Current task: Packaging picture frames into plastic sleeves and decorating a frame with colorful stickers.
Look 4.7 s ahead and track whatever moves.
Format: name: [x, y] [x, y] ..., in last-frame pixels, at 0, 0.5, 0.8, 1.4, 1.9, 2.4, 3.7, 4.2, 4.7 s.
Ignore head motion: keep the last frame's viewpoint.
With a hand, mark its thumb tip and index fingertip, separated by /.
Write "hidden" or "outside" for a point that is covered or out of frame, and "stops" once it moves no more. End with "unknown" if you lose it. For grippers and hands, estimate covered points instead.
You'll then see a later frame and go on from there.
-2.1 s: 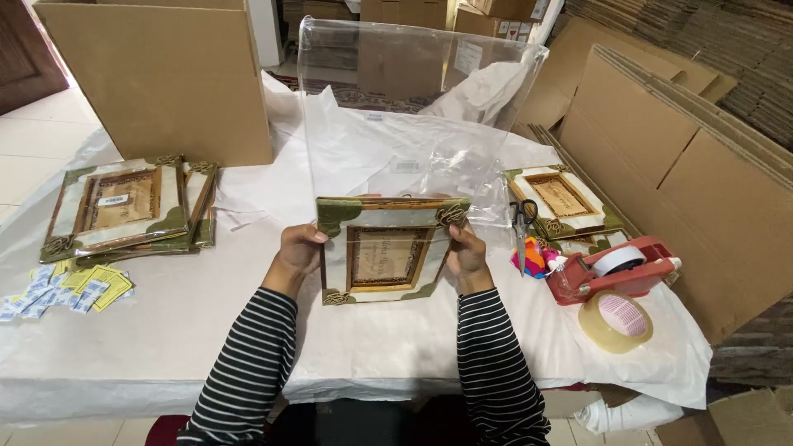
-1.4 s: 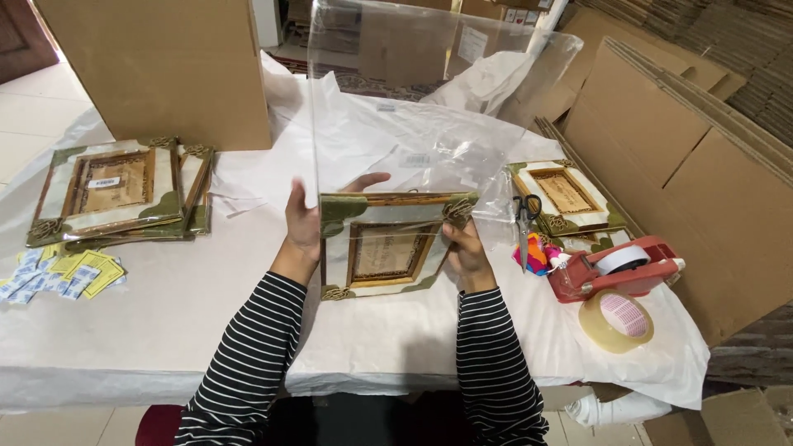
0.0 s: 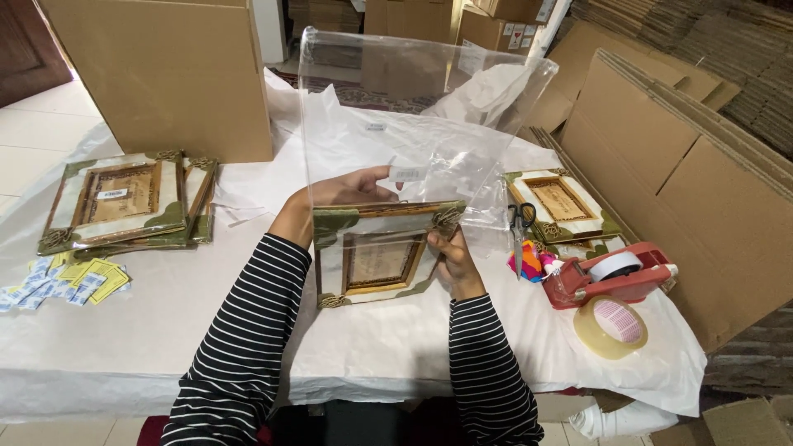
green and white picture frame: [383, 255] [381, 258] [382, 256] [378, 254] [384, 256] [383, 248] [368, 245] [366, 245] [360, 234]
clear plastic sleeve: [409, 134] [410, 143] [409, 138] [412, 134] [417, 131] [397, 117] [371, 171] [366, 191] [359, 201]
left hand: [387, 202]/[415, 181] [382, 200]/[407, 192] [379, 210]/[401, 202] [349, 203]/[360, 186] [361, 222]/[381, 209] [323, 181]/[359, 167] [335, 229]/[329, 208] [328, 248]/[327, 214] [329, 256]/[326, 218]
right hand: [426, 238]/[430, 202] [424, 240]/[424, 204] [425, 234]/[424, 202] [420, 226]/[416, 210] [431, 236]/[432, 207] [453, 211]/[447, 203] [418, 244]/[418, 240] [415, 259]/[416, 251] [411, 258]/[409, 245]

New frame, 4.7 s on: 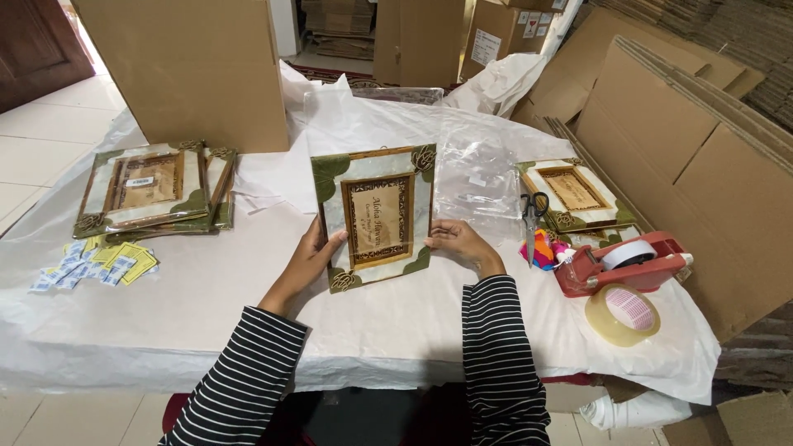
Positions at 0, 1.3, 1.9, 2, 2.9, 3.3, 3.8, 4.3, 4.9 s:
green and white picture frame: [377, 219] [368, 215] [375, 213] [374, 208] [372, 193] [374, 187] [374, 187] [375, 192] [387, 205]
clear plastic sleeve: [375, 188] [364, 200] [369, 198] [370, 195] [371, 187] [373, 181] [374, 181] [373, 188] [386, 203]
left hand: [349, 239]/[345, 204] [361, 237]/[340, 195] [355, 303]/[351, 211] [351, 290]/[355, 209] [349, 269]/[355, 229] [349, 268]/[353, 222] [346, 265]/[352, 226] [349, 260]/[355, 230] [342, 220]/[347, 198]
right hand: [424, 243]/[423, 231] [414, 278]/[407, 213] [421, 270]/[417, 211] [421, 268]/[419, 208] [414, 256]/[417, 217] [414, 254]/[419, 219] [412, 251]/[420, 223] [413, 249]/[422, 225] [420, 217]/[427, 193]

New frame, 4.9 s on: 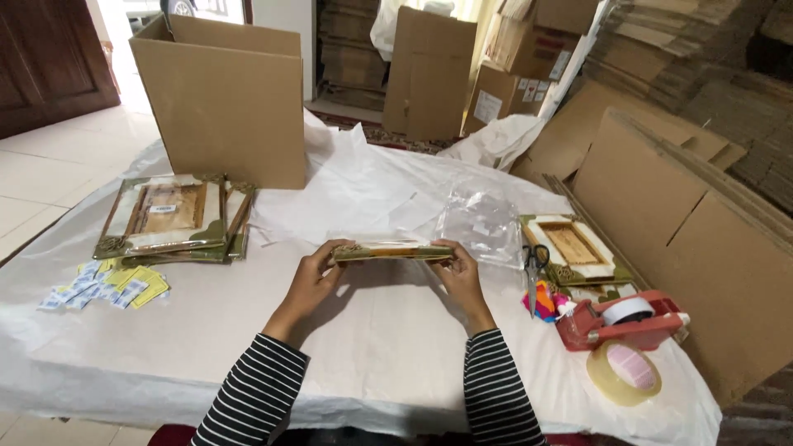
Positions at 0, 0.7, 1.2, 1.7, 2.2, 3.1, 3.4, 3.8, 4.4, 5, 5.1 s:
green and white picture frame: [392, 251] [414, 207] [408, 192] [407, 197] [418, 208] [418, 218] [419, 223] [422, 226] [419, 230] [423, 236] [424, 238]
clear plastic sleeve: [392, 249] [414, 210] [407, 196] [406, 199] [418, 209] [418, 218] [419, 223] [422, 226] [419, 230] [423, 236] [424, 238]
left hand: [347, 263]/[354, 242] [378, 167]/[368, 116] [376, 150]/[368, 109] [390, 155]/[389, 113] [392, 168]/[400, 154] [373, 152]/[375, 153] [384, 178]/[388, 167] [382, 176]/[383, 175] [378, 181]/[376, 181] [368, 202]/[369, 202] [370, 202]/[372, 202]
right hand: [424, 265]/[432, 242] [474, 184]/[496, 152] [457, 165]/[468, 152] [460, 172]/[471, 171] [464, 172]/[471, 171] [456, 180]/[462, 179] [459, 184]/[465, 183] [465, 191]/[470, 187] [477, 192]/[479, 184] [489, 213]/[487, 207] [490, 215]/[487, 209]

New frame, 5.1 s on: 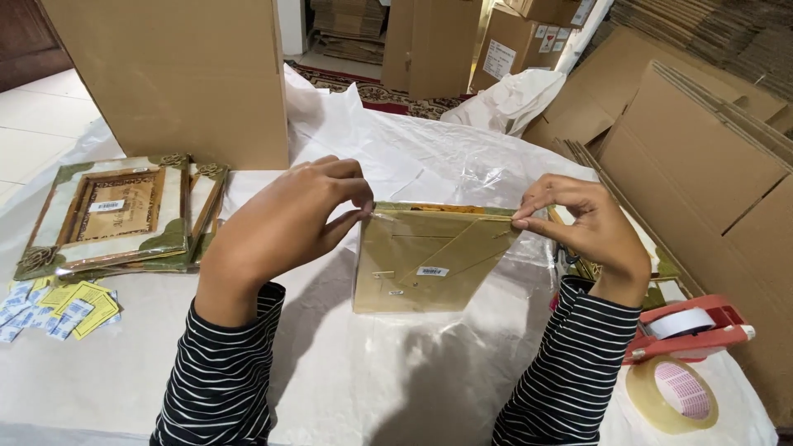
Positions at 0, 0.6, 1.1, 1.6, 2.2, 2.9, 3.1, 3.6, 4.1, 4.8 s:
green and white picture frame: [430, 259] [423, 272] [431, 284] [429, 283] [427, 285] [430, 285] [430, 287] [427, 288] stops
clear plastic sleeve: [430, 259] [423, 272] [431, 284] [429, 283] [427, 285] [430, 285] [430, 287] [427, 288] stops
left hand: [359, 217]/[362, 215] [369, 226]/[368, 233] [388, 270]/[381, 253] [385, 267]/[391, 261] [388, 259]/[385, 264] [394, 253]/[390, 258] [396, 263]/[389, 264] [382, 269]/[388, 267] [393, 261]/[392, 262] [382, 272]/[390, 260]
right hand: [514, 225]/[511, 219] [491, 227]/[491, 216] [400, 258]/[404, 255] [402, 258]/[408, 255] [404, 264]/[408, 259] [404, 262]/[408, 257] [399, 264]/[404, 261] [398, 269]/[401, 264] stops

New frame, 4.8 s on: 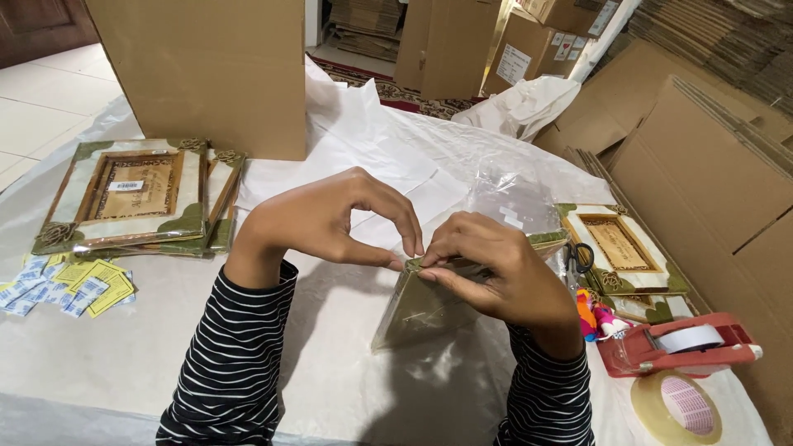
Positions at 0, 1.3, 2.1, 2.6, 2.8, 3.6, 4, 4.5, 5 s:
green and white picture frame: [446, 295] [439, 291] [448, 285] [463, 271] [462, 268] [426, 254] [412, 235] [396, 310] [394, 322]
clear plastic sleeve: [446, 295] [439, 291] [448, 285] [463, 271] [462, 268] [426, 254] [412, 235] [396, 310] [394, 322]
left hand: [407, 272]/[416, 261] [403, 269]/[414, 261] [424, 250]/[423, 240] [427, 222]/[423, 218] [425, 205]/[420, 204] [394, 170]/[388, 173] [364, 199]/[362, 193] [335, 374]/[324, 367] [329, 405]/[337, 390]
right hand: [423, 273]/[423, 270] [414, 263]/[416, 266] [429, 234]/[430, 234] [492, 246]/[494, 223] [509, 225]/[509, 213] [473, 187]/[476, 189] [457, 218]/[460, 215] [380, 370]/[394, 356] [378, 379]/[374, 378]

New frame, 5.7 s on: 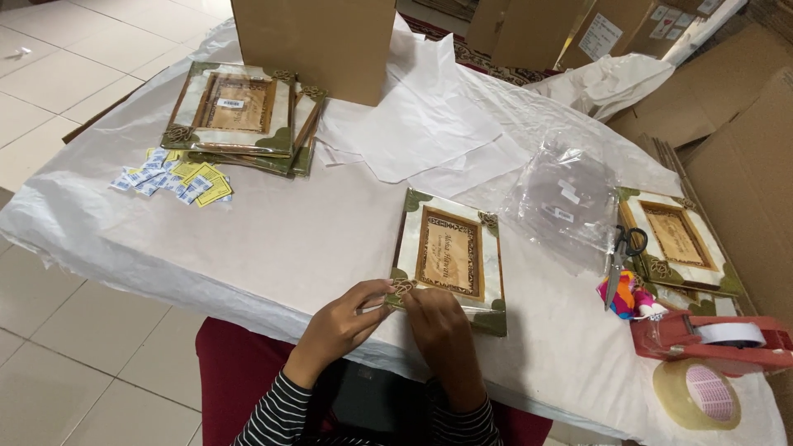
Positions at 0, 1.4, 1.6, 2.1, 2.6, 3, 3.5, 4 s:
left hand: [387, 312]/[394, 303] [374, 308]/[376, 305] [375, 309]/[374, 303] [384, 301]/[381, 284] [398, 314]/[403, 279] stops
right hand: [412, 306]/[406, 295] [380, 289]/[384, 293] [380, 290]/[381, 293] [384, 293]/[389, 293] [398, 300]/[400, 297] [397, 302]/[393, 294] [395, 301]/[396, 298] [394, 303]/[394, 300]

